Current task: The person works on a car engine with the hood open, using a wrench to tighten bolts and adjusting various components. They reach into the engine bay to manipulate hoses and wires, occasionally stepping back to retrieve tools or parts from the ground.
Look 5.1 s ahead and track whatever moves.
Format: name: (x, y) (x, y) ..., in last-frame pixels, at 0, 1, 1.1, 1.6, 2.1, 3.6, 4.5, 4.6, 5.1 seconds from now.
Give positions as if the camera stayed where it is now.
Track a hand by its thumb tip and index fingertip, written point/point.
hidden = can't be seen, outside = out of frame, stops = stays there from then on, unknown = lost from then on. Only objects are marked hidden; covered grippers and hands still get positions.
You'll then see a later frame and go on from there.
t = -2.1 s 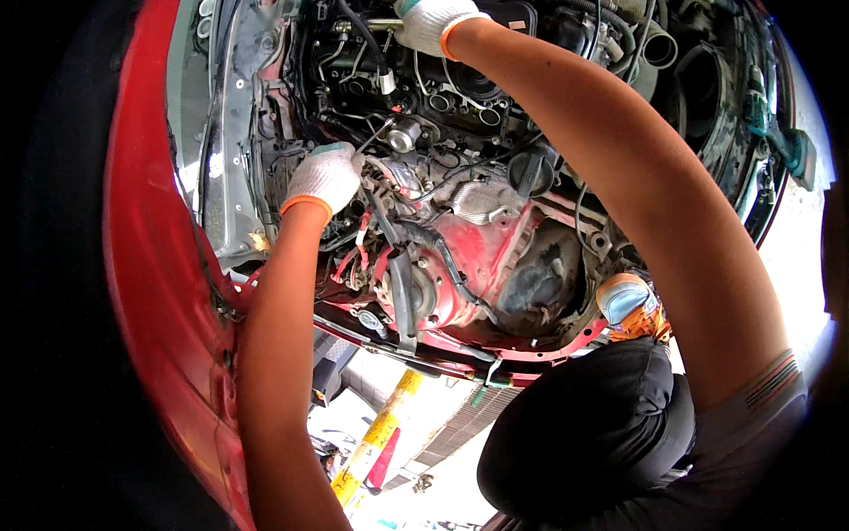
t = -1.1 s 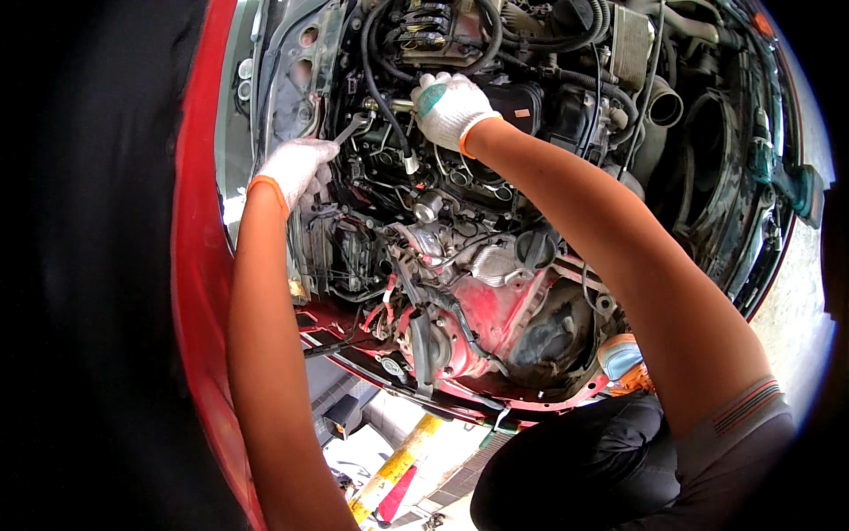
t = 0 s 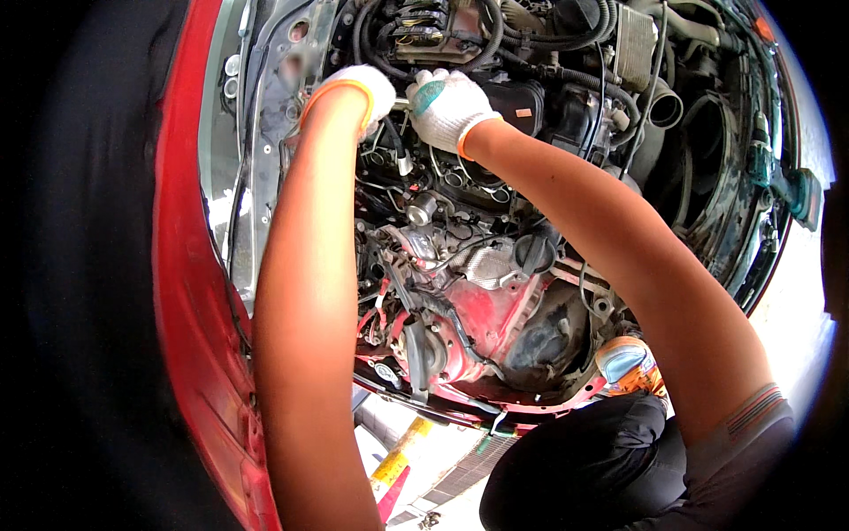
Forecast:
left hand: (374, 108)/(367, 118) (311, 171)/(366, 140) (331, 229)/(356, 204) (413, 308)/(401, 300) (418, 308)/(401, 299) (414, 310)/(403, 300) (413, 313)/(402, 302) (412, 311)/(401, 301) (405, 297)/(392, 290)
right hand: (421, 109)/(426, 97) (364, 123)/(357, 113) (364, 121)/(358, 110) (356, 112)/(344, 109) (251, 52)/(255, 50) (260, 75)/(271, 78) (288, 68)/(300, 81) (289, 80)/(305, 88) (273, 105)/(271, 87)

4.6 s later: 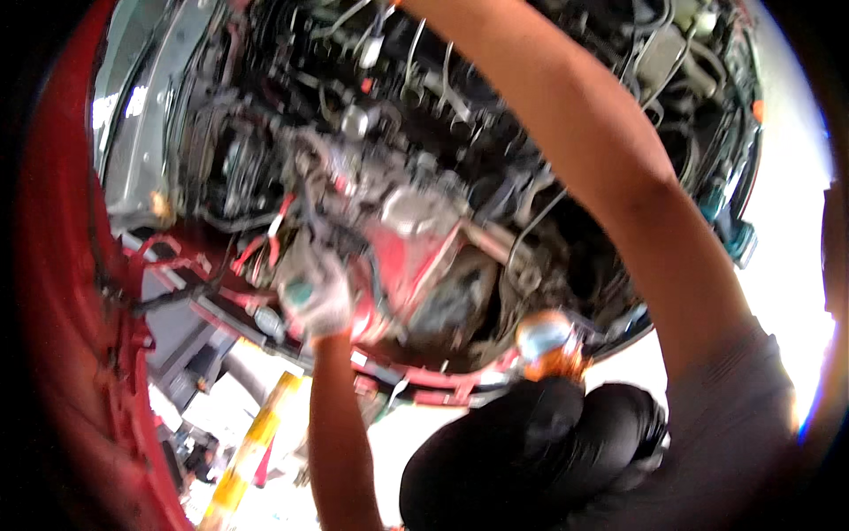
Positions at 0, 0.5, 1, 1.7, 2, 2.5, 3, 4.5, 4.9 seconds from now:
left hand: (313, 244)/(302, 229) (306, 225)/(288, 215) (282, 199)/(268, 192) (282, 186)/(271, 184) (314, 299)/(295, 272) (445, 436)/(452, 435) (467, 405)/(470, 403) (530, 415)/(529, 411) (531, 377)/(521, 373)
right hand: outside outside (706, 276)/(697, 269) (680, 270)/(683, 259) (659, 306)/(658, 300) (592, 345)/(594, 340) (606, 345)/(603, 339) (629, 402)/(626, 404) (652, 400)/(647, 398)

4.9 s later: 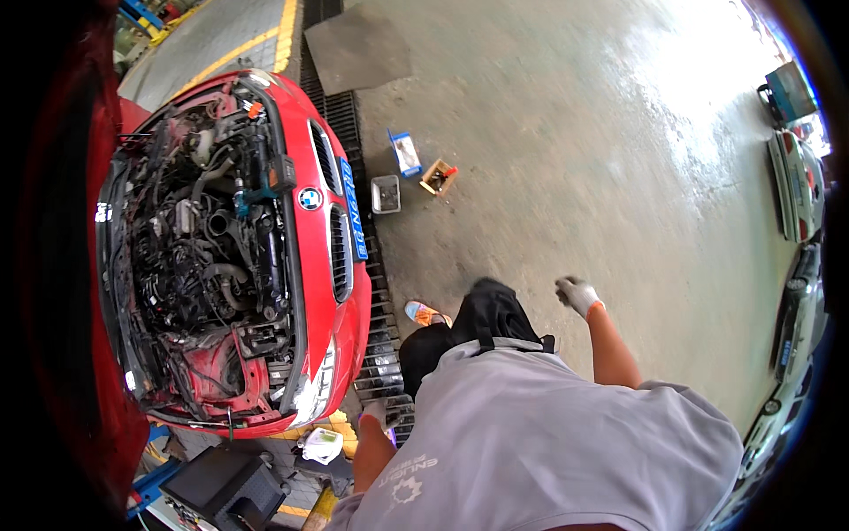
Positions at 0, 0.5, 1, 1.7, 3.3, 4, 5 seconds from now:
silver open-end wrench: hidden hidden hidden (456, 189) hidden (182, 322) (185, 294)
left hand: (377, 382)/(378, 385) (292, 283)/(282, 286) (253, 316)/(241, 312) (277, 291)/(262, 289) (354, 394)/(356, 393) (186, 321)/(187, 312) (184, 297)/(192, 303)
right hand: (562, 283)/(560, 288) (531, 233)/(532, 239) (450, 194)/(451, 191) (450, 189)/(454, 190) (316, 94)/(332, 102) (206, 324)/(190, 321) (159, 275)/(159, 273)

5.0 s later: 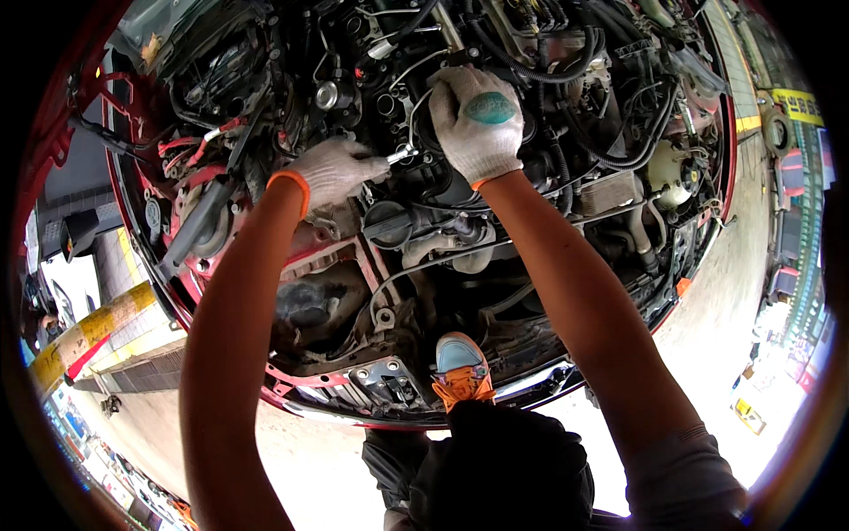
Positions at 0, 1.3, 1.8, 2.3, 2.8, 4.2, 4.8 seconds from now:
silver open-end wrench: (394, 158) (358, 143) (373, 126) (374, 126) (343, 90) (368, 117) (367, 135)
left hand: (387, 163)/(376, 180) (343, 175)/(330, 163) (374, 140)/(350, 150) (373, 139)/(352, 149) (311, 76)/(306, 72) (358, 130)/(351, 137) (364, 152)/(361, 166)

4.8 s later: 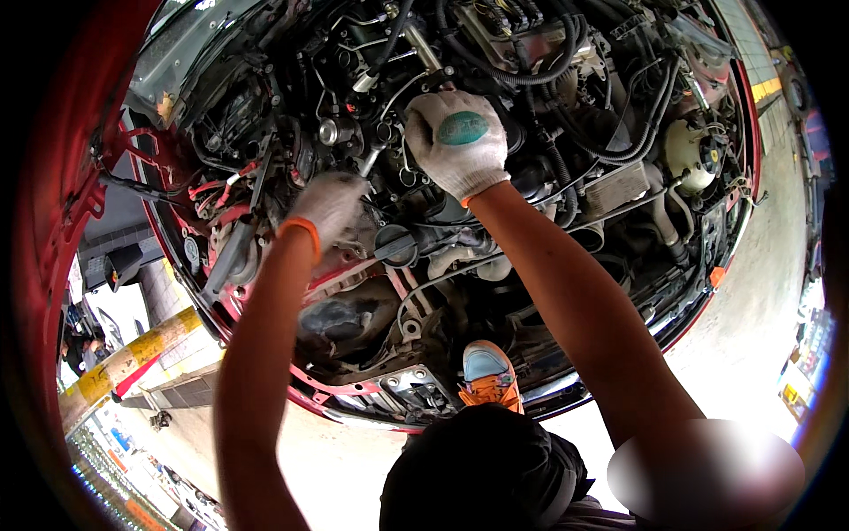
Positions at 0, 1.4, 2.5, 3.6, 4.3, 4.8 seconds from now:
silver open-end wrench: (369, 163) (338, 125) (356, 109) (368, 149) (386, 154) (387, 154)
left hand: (367, 181)/(369, 192) (317, 127)/(315, 124) (337, 103)/(327, 99) (368, 157)/(363, 176) (391, 162)/(382, 175) (388, 164)/(384, 174)

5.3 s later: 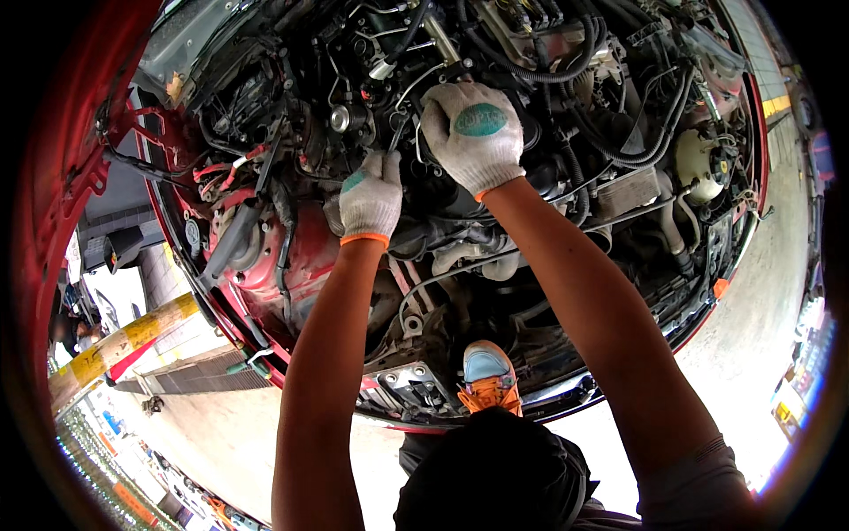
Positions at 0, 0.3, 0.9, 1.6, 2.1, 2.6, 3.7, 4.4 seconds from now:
silver open-end wrench: (394, 142) (390, 141) (385, 143) (341, 110) (381, 97) (354, 88) hidden (344, 84)
black hose with white end connector: (410, 35) (410, 35) (410, 35) (410, 35) (447, 39) (453, 56) hidden (421, 110)
left hand: (394, 153)/(384, 163) (386, 161)/(374, 162) (384, 160)/(369, 160) (333, 132)/(325, 138) (343, 132)/(357, 108) (347, 97)/(331, 112) (204, 209)/(186, 194) (326, 96)/(323, 98)
right hand: (432, 104)/(436, 100) (432, 105)/(435, 102) (434, 107)/(438, 103) (427, 112)/(438, 111) (418, 108)/(423, 82) (418, 123)/(416, 102) (443, 94)/(451, 83) (440, 115)/(431, 102)

